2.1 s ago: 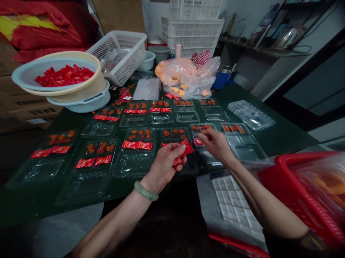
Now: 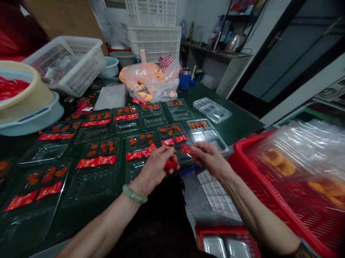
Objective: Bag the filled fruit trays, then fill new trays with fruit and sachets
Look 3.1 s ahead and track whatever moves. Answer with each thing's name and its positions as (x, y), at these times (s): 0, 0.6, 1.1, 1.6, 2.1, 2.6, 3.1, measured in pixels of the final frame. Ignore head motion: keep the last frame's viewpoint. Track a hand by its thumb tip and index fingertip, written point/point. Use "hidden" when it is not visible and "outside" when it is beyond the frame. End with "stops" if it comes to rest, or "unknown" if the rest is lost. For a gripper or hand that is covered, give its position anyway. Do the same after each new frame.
bunch of red sachets: (171, 164) (169, 153) (161, 155) (128, 157) (87, 160) hidden hidden
red sachet: (186, 149) (196, 133) (196, 133) (196, 133) hidden hidden hidden
red sachet: hidden hidden hidden hidden (97, 150) (76, 120) (89, 109)
left hand: (176, 149)/(176, 153) (173, 151)/(172, 142) (164, 147)/(168, 147) (163, 144)/(164, 136) (97, 154)/(108, 152) (8, 154)/(18, 153) (34, 132)/(42, 130)
right hand: (192, 144)/(192, 151) (177, 151)/(172, 143) (213, 129)/(211, 132) (162, 151)/(168, 159) (95, 153)/(107, 154) (76, 123)/(77, 126) (95, 108)/(94, 110)

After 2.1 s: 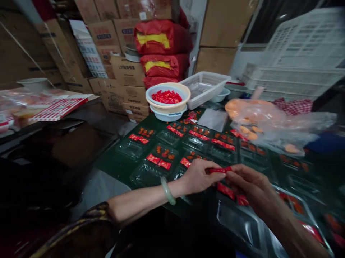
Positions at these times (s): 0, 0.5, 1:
red sachet: (224, 170) (203, 130) (209, 124)
left hand: (227, 175)/(230, 178) (168, 132)/(170, 133) (174, 124)/(176, 124)
right hand: (226, 173)/(226, 178) (201, 132)/(200, 135) (214, 126)/(212, 127)

